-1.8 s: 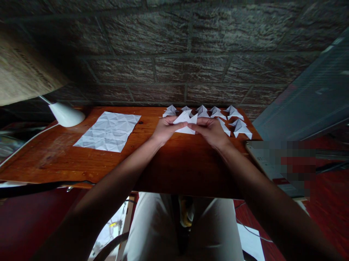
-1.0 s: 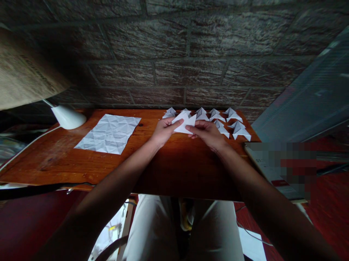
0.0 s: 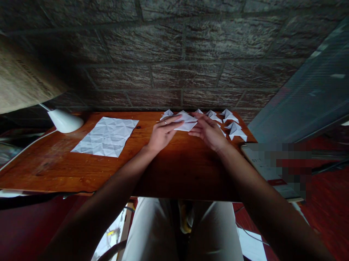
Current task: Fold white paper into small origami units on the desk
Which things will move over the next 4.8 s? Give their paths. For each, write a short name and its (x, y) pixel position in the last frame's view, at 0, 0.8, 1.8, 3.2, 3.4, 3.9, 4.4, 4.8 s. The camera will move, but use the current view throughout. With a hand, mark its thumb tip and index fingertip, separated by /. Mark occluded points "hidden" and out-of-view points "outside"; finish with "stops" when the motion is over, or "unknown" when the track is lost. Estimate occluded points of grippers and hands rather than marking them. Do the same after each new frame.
folded white origami unit: (185, 122) (181, 120) (177, 115) (176, 118) (179, 119) (178, 120) (183, 117) (189, 118)
left hand: (181, 128)/(186, 123) (180, 121)/(178, 119) (182, 121)/(180, 118) (181, 121)/(178, 119) (184, 123)/(181, 121) (184, 124)/(182, 122) (181, 121)/(173, 118) (185, 123)/(181, 121)
right hand: (194, 116)/(191, 114) (184, 127)/(187, 122) (184, 125)/(182, 123) (184, 124)/(182, 121) (182, 127)/(181, 127) (181, 128)/(183, 133) (184, 123)/(188, 131) (189, 122)/(195, 128)

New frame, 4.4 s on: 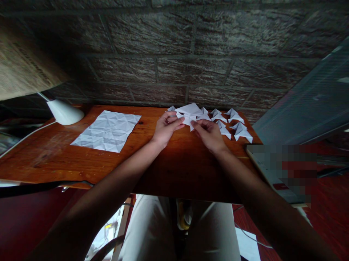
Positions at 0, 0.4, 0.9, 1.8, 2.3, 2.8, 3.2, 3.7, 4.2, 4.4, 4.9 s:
folded white origami unit: (189, 115) (195, 116) (197, 116) (195, 117) (192, 115) (188, 116) (189, 115) (189, 116) (189, 116) (191, 116) (188, 124)
left hand: (187, 119)/(178, 115) (192, 121)/(187, 118) (190, 124)/(190, 122) (193, 127)/(189, 121) (192, 123)/(191, 122) (192, 123)/(191, 122) (193, 122)/(191, 121) (192, 123)/(190, 121) (193, 123)/(188, 122) (190, 120)/(185, 115) (191, 122)/(187, 120)
right hand: (191, 121)/(194, 129) (195, 120)/(201, 127) (197, 122)/(202, 127) (198, 123)/(205, 128) (196, 121)/(197, 124) (192, 122)/(192, 125) (193, 122)/(193, 126) (192, 123)/(193, 125) (192, 124)/(193, 126) (194, 121)/(194, 124) (187, 131)/(189, 134)

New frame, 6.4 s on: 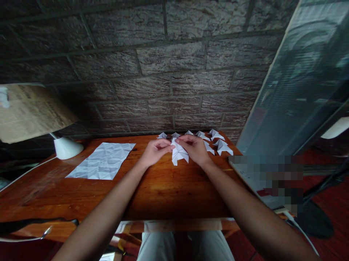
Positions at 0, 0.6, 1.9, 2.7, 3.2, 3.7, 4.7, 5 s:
folded white origami unit: (178, 152) (175, 152) (168, 146) (166, 141) (168, 142) stops
left hand: (176, 148)/(173, 147) (175, 142)/(171, 140) (177, 145)/(175, 141) (172, 142)/(169, 141) (174, 144)/(172, 140) (175, 145)/(172, 142) (177, 144)/(173, 139) (175, 141)/(174, 140)
right hand: (176, 139)/(176, 140) (177, 141)/(174, 139) (174, 142)/(177, 142) (172, 146)/(173, 146) (171, 149)/(176, 139) (171, 151)/(173, 148) (177, 138)/(178, 139) (176, 139)/(176, 138)

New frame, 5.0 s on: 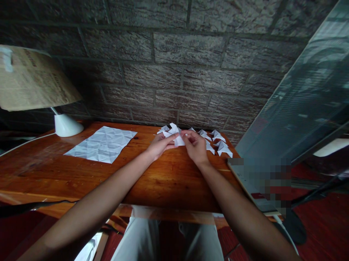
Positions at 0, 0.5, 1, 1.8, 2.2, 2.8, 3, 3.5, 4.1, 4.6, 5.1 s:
folded white origami unit: (174, 135) (177, 138) (184, 149) (193, 147) (189, 146) (188, 154) stops
creased white paper sheet: (102, 144) (102, 144) (102, 144) (102, 144) (102, 144) (102, 144) (102, 144) (102, 144) (98, 146) (102, 145) (113, 137)
left hand: (181, 134)/(179, 134) (181, 141)/(178, 139) (180, 145)/(185, 145) (186, 159)/(191, 150) (187, 160)/(190, 153) (192, 161)/(191, 145) (193, 163)/(193, 150) (159, 139)/(156, 129) (124, 149)/(118, 135) (127, 144)/(119, 131) (122, 140)/(127, 137)
right hand: (182, 133)/(180, 132) (181, 140)/(179, 139) (187, 137)/(188, 138) (195, 142)/(194, 144) (194, 148)/(192, 151) (204, 137)/(199, 137) (196, 140)/(192, 141) (196, 138)/(193, 138) (181, 144)/(179, 146) (179, 144)/(177, 147) (175, 143)/(174, 146)

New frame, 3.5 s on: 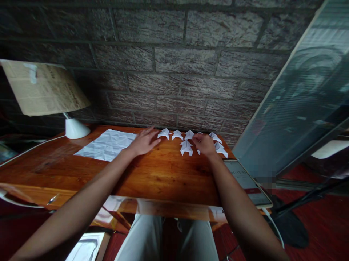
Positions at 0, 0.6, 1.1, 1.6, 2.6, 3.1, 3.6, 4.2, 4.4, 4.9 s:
creased white paper sheet: (107, 145) (105, 148) (109, 146) (119, 140) (168, 144) (161, 137) (158, 138) (159, 137) (158, 137) (166, 150)
left hand: (159, 141)/(157, 132) (128, 150)/(122, 138) (130, 146)/(123, 135) (126, 143)/(130, 140) (155, 135)/(157, 139) (147, 131)/(144, 137) (143, 131)/(143, 137) (145, 132)/(145, 137) (146, 132)/(145, 138) (147, 140)/(145, 139)
right hand: (193, 140)/(190, 140) (180, 146)/(178, 148) (177, 146)/(175, 148) (174, 145)/(173, 148) (174, 142)/(174, 137) (175, 138)/(176, 141) (175, 141)/(177, 142) (176, 142)/(178, 143) (176, 140)/(178, 142) (182, 142)/(183, 140)

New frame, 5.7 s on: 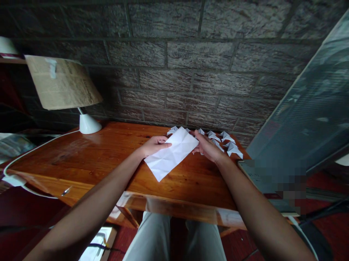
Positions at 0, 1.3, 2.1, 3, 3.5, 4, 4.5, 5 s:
creased white paper sheet: (171, 153) (174, 162) (171, 164) (172, 164) (172, 165) (172, 164) (171, 166) (168, 164)
left hand: (173, 146)/(171, 147) (176, 138)/(176, 141) (176, 140)/(176, 142) (177, 141)/(177, 141) (174, 137)/(176, 141) (175, 138)/(175, 141) (171, 132)/(172, 140) (170, 130)/(170, 140)
right hand: (191, 133)/(185, 135) (182, 139)/(184, 145) (182, 139)/(183, 145) (182, 140)/(184, 146) (182, 139)/(185, 146) (181, 140)/(187, 147) (182, 140)/(186, 147) (181, 138)/(189, 149)

